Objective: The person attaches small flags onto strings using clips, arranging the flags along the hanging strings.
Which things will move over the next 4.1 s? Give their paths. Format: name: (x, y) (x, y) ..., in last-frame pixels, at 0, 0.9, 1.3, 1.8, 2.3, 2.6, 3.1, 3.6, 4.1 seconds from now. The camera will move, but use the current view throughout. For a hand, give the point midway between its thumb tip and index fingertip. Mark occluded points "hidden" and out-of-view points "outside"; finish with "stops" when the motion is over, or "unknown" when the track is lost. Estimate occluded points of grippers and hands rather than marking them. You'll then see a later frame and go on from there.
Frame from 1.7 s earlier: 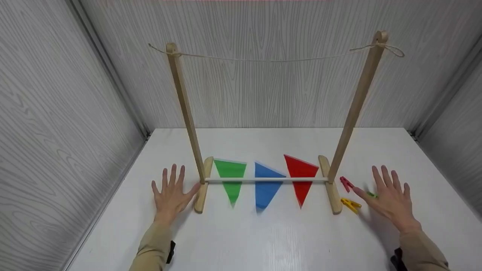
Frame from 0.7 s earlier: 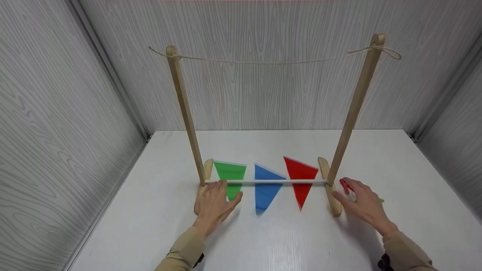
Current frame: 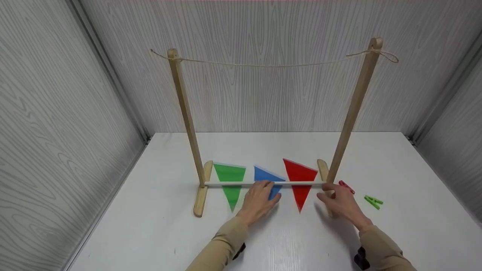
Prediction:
red triangular flag: (300, 180) (300, 180) (301, 184) (299, 193) (297, 196) (297, 198) (298, 201) (300, 203) (317, 207)
left hand: (273, 185) (296, 200) (295, 205) (289, 206) (289, 202) (289, 203) (290, 205) (290, 203) (292, 198)

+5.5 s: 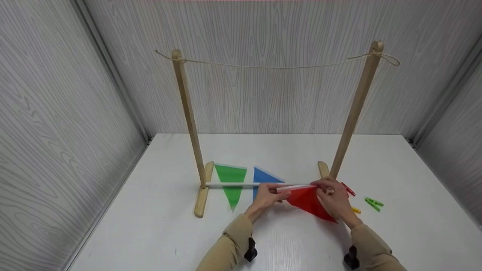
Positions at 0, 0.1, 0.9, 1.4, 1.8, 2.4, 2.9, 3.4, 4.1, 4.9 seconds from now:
red triangular flag: (309, 202) (309, 202) (306, 200) (305, 199) (304, 200) (305, 200) (304, 200) (305, 200) (297, 186) (298, 165)
green clip: (374, 203) (374, 203) (374, 203) (374, 203) (374, 203) (374, 203) (374, 203) (370, 198) (368, 168) (372, 130)
left hand: (287, 185) (286, 185) (285, 184) (283, 180) (283, 181) (284, 182) (284, 182) (284, 182) (283, 168) (283, 143)
right hand: (311, 183) (310, 182) (321, 180) (349, 182) (368, 188) (376, 199) (377, 201) (370, 195) (369, 163) (376, 127)

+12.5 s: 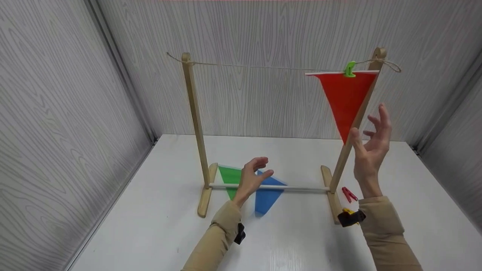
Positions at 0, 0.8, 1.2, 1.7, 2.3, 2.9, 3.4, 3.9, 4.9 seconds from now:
blue triangular flag: (268, 192) (268, 192) (268, 192) (268, 193) (271, 201) (273, 206) (273, 208) (276, 208) (287, 210)
left hand: (267, 161) (262, 190) (262, 199) (263, 201) (266, 206) (267, 209) (268, 207) (269, 203) (264, 192)
right hand: (361, 116) (307, 174) (291, 187) (288, 191) (288, 192) (286, 193) (284, 196) (287, 193) (292, 185)

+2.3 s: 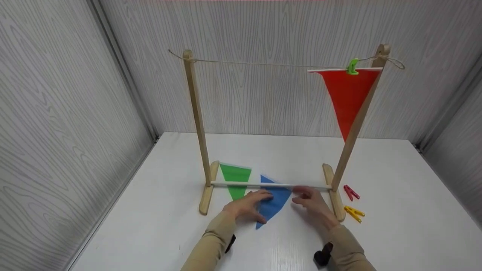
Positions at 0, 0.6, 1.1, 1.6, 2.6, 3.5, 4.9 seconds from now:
blue triangular flag: (273, 199) (274, 204) (274, 205) (277, 206) (288, 208) (283, 205) (282, 197)
left hand: (267, 204) (268, 206) (269, 205) (270, 201) (266, 189) (265, 187) (261, 177)
right hand: (290, 189) (288, 191) (285, 194) (289, 191) (293, 183) (293, 180) (296, 177)

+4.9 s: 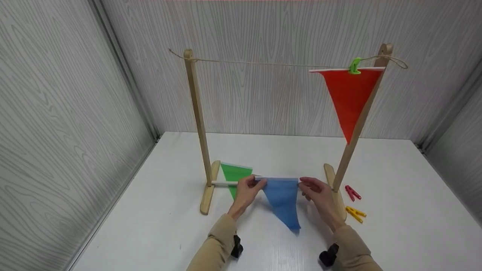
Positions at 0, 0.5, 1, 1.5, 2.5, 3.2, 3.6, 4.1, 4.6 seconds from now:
blue triangular flag: (283, 197) (280, 189) (280, 189) (280, 189) (280, 189) (281, 190) (279, 189) (279, 187) (278, 181)
yellow clip: (356, 214) (356, 214) (356, 214) (356, 214) (356, 214) (357, 210) (356, 204) (354, 195) (354, 185)
left hand: (262, 177) (258, 172) (259, 171) (258, 172) (258, 171) (258, 172) (256, 172) (256, 170) (256, 166)
right hand: (297, 177) (323, 181) (354, 191) (354, 203) (354, 211) (356, 207) (354, 202) (354, 190) (357, 180)

